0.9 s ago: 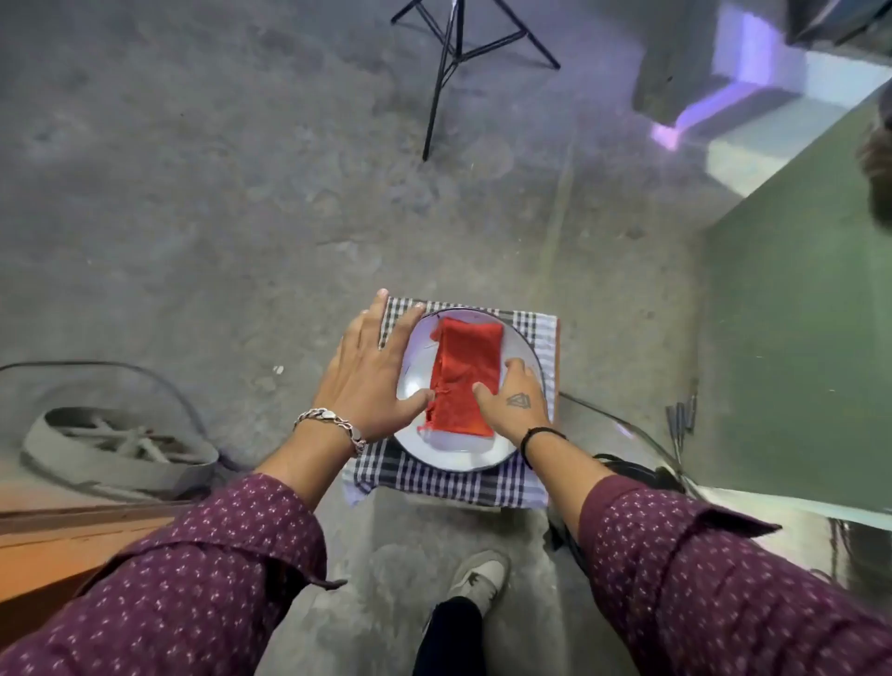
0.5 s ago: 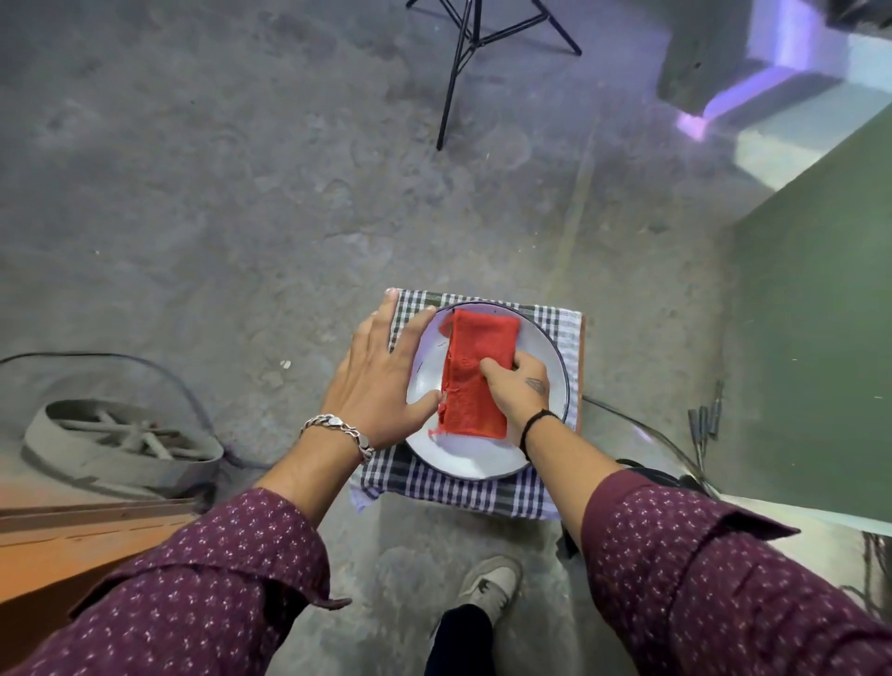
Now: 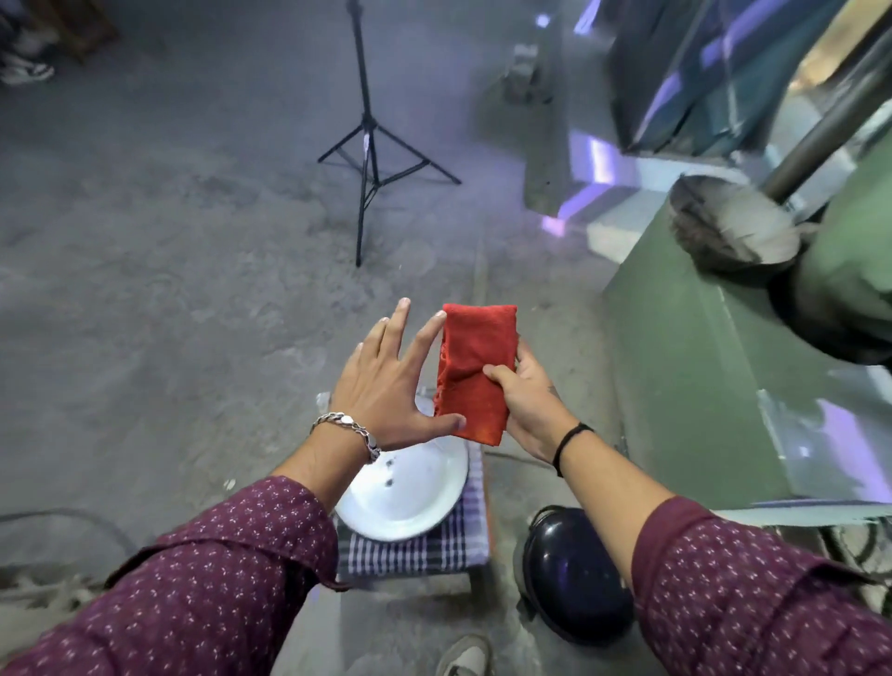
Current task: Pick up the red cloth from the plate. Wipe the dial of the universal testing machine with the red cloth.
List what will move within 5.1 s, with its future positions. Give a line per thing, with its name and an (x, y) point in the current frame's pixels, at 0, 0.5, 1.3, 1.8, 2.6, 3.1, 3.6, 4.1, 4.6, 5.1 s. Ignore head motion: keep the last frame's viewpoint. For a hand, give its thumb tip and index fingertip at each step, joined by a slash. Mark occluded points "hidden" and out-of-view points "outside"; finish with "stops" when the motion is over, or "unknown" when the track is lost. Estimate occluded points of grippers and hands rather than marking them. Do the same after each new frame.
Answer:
red cloth: (475, 374) outside hidden hidden hidden hidden hidden hidden hidden hidden
left hand: (474, 419)/(448, 301) outside unknown
right hand: (491, 372)/(489, 337) outside unknown

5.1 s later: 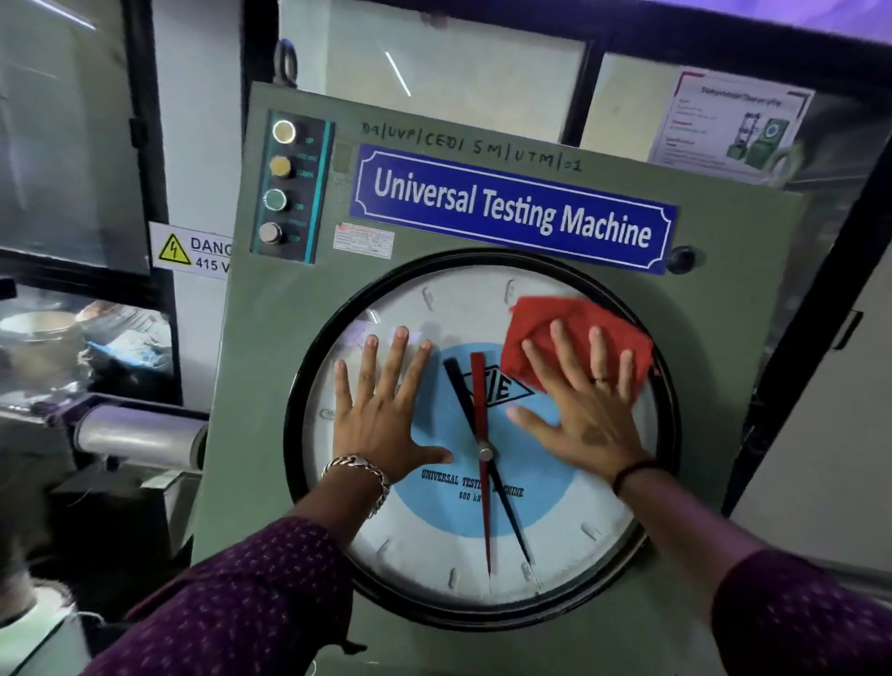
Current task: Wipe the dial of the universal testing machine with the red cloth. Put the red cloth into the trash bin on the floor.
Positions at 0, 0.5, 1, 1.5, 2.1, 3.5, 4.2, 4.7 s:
red cloth: (576, 346) (556, 331) (551, 333) (482, 379) outside hidden outside outside
left hand: (453, 460)/(418, 341) (453, 459)/(409, 342) (415, 457)/(409, 333) (369, 535)/(356, 359) unknown
right hand: (511, 411)/(528, 343) (488, 398)/(499, 329) (538, 378)/(508, 335) (517, 422)/(482, 376) outside unknown

